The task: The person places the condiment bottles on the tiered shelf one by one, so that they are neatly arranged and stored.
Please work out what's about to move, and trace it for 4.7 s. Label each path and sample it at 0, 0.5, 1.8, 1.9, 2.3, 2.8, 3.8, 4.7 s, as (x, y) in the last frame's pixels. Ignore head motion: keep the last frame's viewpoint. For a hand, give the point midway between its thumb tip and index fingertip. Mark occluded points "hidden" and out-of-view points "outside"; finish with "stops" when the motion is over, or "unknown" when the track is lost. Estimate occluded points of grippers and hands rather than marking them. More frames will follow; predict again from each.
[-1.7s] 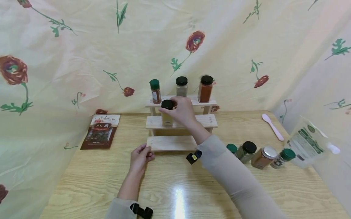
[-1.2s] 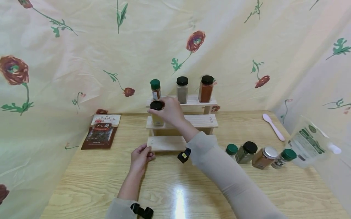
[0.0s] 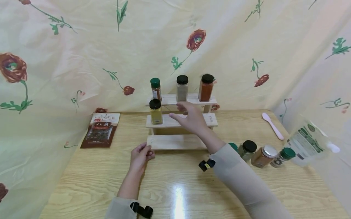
green-capped white bottle with blue lettering: (233, 147) (233, 147) (233, 147) (233, 147) (232, 154) (234, 153) (223, 124) (199, 114)
right hand: (178, 110) (199, 118) (232, 140) (233, 141) (235, 147) (235, 148) (229, 119) (204, 108)

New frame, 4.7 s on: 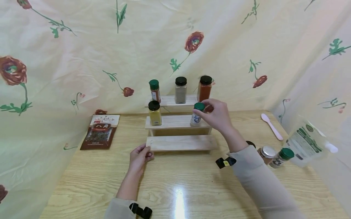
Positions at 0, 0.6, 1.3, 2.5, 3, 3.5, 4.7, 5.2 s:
green-capped white bottle with blue lettering: (197, 114) (185, 113) (181, 113) stops
black-capped jar of green herbs: (250, 145) (250, 145) (250, 145) (250, 145) (250, 145) (250, 145) (245, 149) (239, 134)
right hand: (202, 109) (189, 107) (187, 111) (225, 123) (238, 131) (248, 140) (250, 143) (245, 129)

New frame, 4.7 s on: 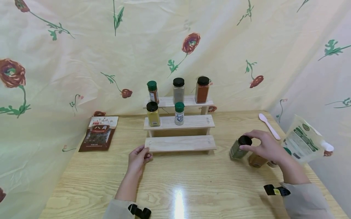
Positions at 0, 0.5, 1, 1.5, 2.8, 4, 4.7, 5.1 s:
black-capped jar of green herbs: (241, 148) (235, 133) (229, 121) (215, 114) (204, 113) stops
right hand: (247, 142) (242, 128) (236, 115) (222, 107) (209, 105) (240, 126) (258, 142) (264, 152)

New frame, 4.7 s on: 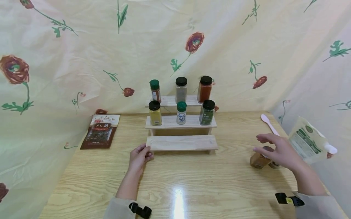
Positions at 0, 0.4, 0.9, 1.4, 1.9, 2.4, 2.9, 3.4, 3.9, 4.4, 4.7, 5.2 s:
silver-lidded jar of brown spice: (262, 158) (263, 157) (262, 157) (253, 152) (240, 144) (222, 138) (205, 137) (193, 135) (180, 136) (171, 135) stops
right hand: (261, 143) (266, 153) (268, 153) (260, 148) (246, 140) (228, 134) (209, 134) (196, 131) (182, 131) (173, 131) (176, 131) (203, 133)

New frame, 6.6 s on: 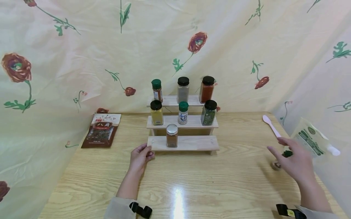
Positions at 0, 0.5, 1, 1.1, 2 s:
green-capped bottle with black lettering: (282, 160) (282, 160) (284, 160) (284, 160) (240, 146)
right hand: (278, 143) (291, 149) (290, 155) (290, 156) (246, 145)

